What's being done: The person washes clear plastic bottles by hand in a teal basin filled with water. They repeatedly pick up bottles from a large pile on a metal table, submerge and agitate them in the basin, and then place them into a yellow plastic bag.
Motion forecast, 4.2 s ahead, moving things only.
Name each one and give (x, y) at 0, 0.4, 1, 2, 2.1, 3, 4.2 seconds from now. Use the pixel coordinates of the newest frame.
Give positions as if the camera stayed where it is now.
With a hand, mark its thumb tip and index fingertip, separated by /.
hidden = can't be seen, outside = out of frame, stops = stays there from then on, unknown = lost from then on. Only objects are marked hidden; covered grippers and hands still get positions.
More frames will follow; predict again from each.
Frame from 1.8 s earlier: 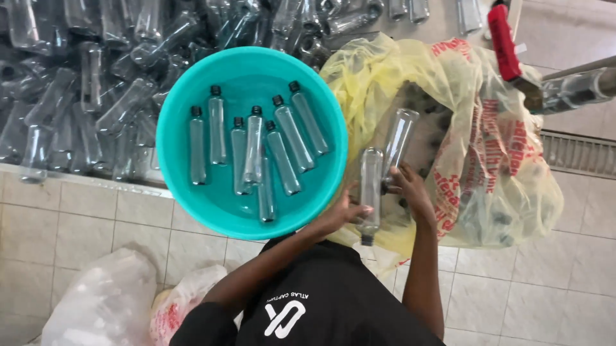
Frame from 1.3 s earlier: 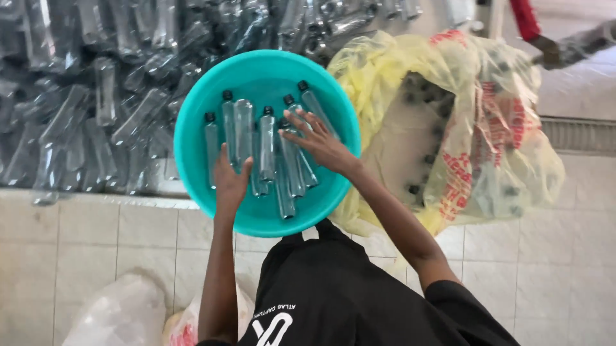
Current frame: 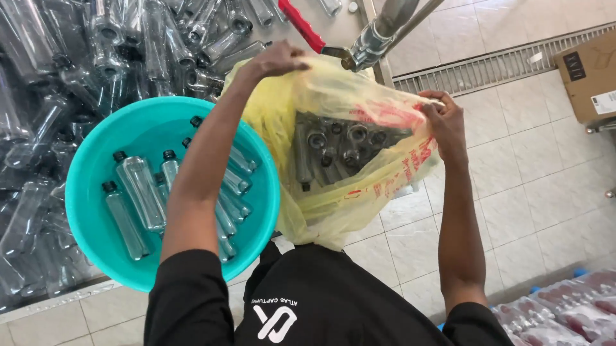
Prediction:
yellow plastic bag with red print: (332, 149) (326, 137) (333, 135) stops
clear plastic bottle: hidden hidden (323, 157) (225, 194) (188, 193) (244, 160) (244, 160)
clear plastic bottle: hidden hidden hidden (295, 178) (258, 179) (183, 141) (183, 141)
clear plastic bottle: hidden hidden hidden hidden hidden (315, 177) (185, 193)
clear plastic bottle: hidden hidden hidden hidden hidden (346, 143) (221, 183)
left hand: (310, 67)/(304, 54) (319, 60)/(318, 16) (328, 160)/(326, 141) (229, 250)/(208, 219) (199, 248)/(175, 221) (309, 142)/(310, 121) (197, 239)/(157, 221)
right hand: (418, 106)/(420, 97) (421, 103)/(422, 91) (402, 143)/(406, 125) (301, 187)/(315, 164) (247, 174)/(265, 159) (348, 138)/(345, 113) (227, 239)/(217, 216)

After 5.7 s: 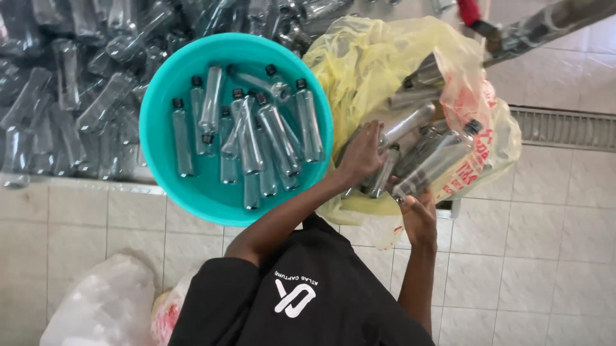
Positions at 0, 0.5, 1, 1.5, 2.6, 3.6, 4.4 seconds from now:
clear plastic bottle: (404, 127) (126, 195) (163, 209) (178, 209) (232, 167) (241, 161) (239, 162)
clear plastic bottle: (436, 161) (324, 168) (227, 237) (243, 214) (263, 161) stops
left hand: (388, 153)/(383, 125) (109, 201)/(67, 162) (151, 174)/(177, 179) (205, 207)/(210, 178) (244, 149)/(240, 150) (249, 149)/(247, 155) (247, 145)/(246, 150)
right hand: (407, 197)/(417, 169) (317, 217)/(312, 159) (212, 247)/(238, 212) (217, 206)/(241, 206) (253, 158)/(267, 149) (253, 152)/(261, 142) (258, 151)/(261, 141)

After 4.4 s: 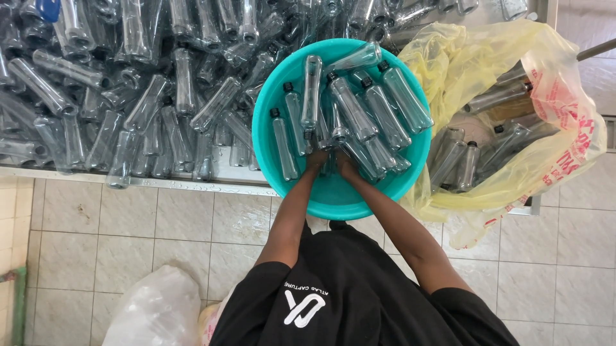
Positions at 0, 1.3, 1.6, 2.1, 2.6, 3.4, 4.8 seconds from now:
clear plastic bottle: (325, 161) (327, 163) (327, 163) (326, 163) (320, 170) (329, 187) (351, 170)
clear plastic bottle: (339, 160) (341, 161) (341, 161) (340, 161) (337, 169) (358, 177) (384, 160)
left hand: (331, 145)/(327, 151) (330, 150)/(329, 157) (327, 150)/(327, 155) (332, 149)/(329, 153) (336, 145)/(330, 148) (335, 181)/(329, 172) (349, 152)/(365, 160)
right hand: (334, 153)/(336, 143) (338, 154)/(335, 144) (339, 155)/(336, 146) (338, 153)/(336, 149) (336, 151)/(338, 161) (351, 170)/(344, 164) (396, 141)/(375, 150)

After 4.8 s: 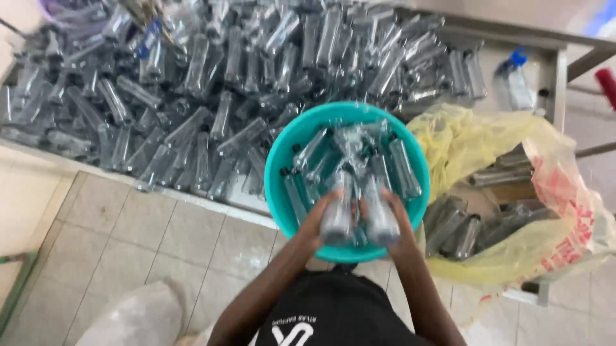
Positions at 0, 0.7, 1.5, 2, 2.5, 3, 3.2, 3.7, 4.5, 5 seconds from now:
clear plastic bottle: (404, 167) (404, 167) (404, 167) (404, 167) (404, 167) (404, 167) (404, 167) (399, 163) (345, 249) (352, 209)
clear plastic bottle: (355, 156) (355, 156) (355, 156) (355, 156) (355, 156) (355, 156) (355, 156) (350, 154) (303, 239) (338, 204)
clear plastic bottle: (339, 205) (345, 214) (346, 215) (309, 181) (298, 37) (318, 17) (316, 18) hidden hidden hidden
clear plastic bottle: (378, 209) (395, 217) (424, 206) (398, 205) (339, 58) (337, 27) (337, 27) hidden hidden hidden
left hand: (340, 189)/(354, 199) (343, 198)/(360, 209) (339, 191)/(361, 200) (306, 163)/(328, 175) (310, 41)/(282, 18) (337, 53)/(324, 26) (339, 47)/(319, 15) (360, 154)/(334, 149) (316, 246)/(306, 227) (345, 213)/(330, 205)
right hand: (384, 189)/(366, 194) (399, 198)/(377, 210) (419, 199)/(390, 191) (381, 183)/(352, 184) (314, 34)/(341, 27) (375, 141)/(381, 137) (396, 170)/(394, 163) (391, 181)/(412, 168) (331, 253)/(347, 239) (344, 219)/(366, 209)

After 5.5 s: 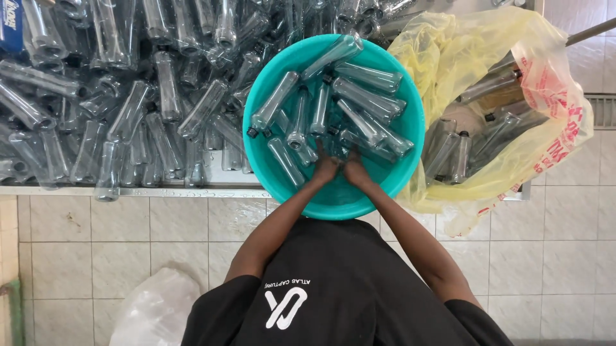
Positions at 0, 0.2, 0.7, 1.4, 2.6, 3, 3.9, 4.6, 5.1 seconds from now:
clear plastic bottle: (345, 154) hidden hidden hidden hidden hidden (348, 168) (376, 160) (369, 147)
left hand: (343, 159)/(340, 161) (334, 162)/(334, 163) (334, 162)/(336, 160) (334, 159)/(333, 151) (338, 158)/(330, 147) (340, 155)/(326, 144) (343, 157)/(317, 151) (333, 149)/(328, 137) (323, 149)/(340, 156)
right hand: (341, 159)/(351, 143) (339, 158)/(350, 141) (336, 158)/(348, 140) (332, 157)/(348, 139) (328, 156)/(348, 138) (327, 156)/(347, 138) (340, 171)/(347, 159) (383, 164)/(371, 147) (380, 146)/(363, 150)

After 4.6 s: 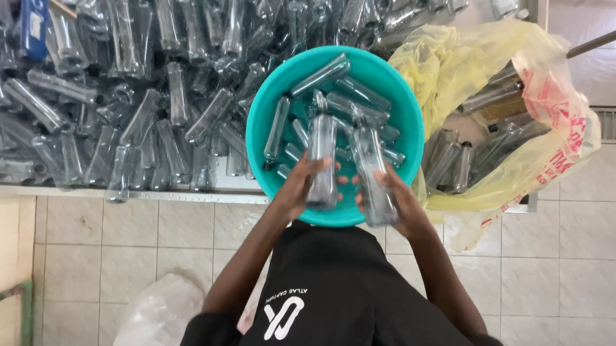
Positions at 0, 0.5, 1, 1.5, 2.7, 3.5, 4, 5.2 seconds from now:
clear plastic bottle: (372, 171) (365, 159) (375, 172) (368, 181) (373, 167) outside outside hidden
clear plastic bottle: (321, 160) (322, 161) (324, 168) (323, 179) (298, 163) outside hidden hidden
clear plastic bottle: hidden hidden hidden hidden hidden (313, 153) (313, 153) (333, 162)
left hand: (330, 160)/(326, 150) (322, 160)/(338, 168) (323, 164)/(338, 173) (323, 170)/(339, 174) (290, 145)/(319, 155) outside outside (316, 178)/(311, 182)
right hand: (378, 175)/(368, 159) (376, 158)/(360, 162) (385, 166)/(367, 173) (379, 173)/(357, 175) (381, 162)/(341, 160) outside (357, 101)/(360, 93) (335, 162)/(343, 162)

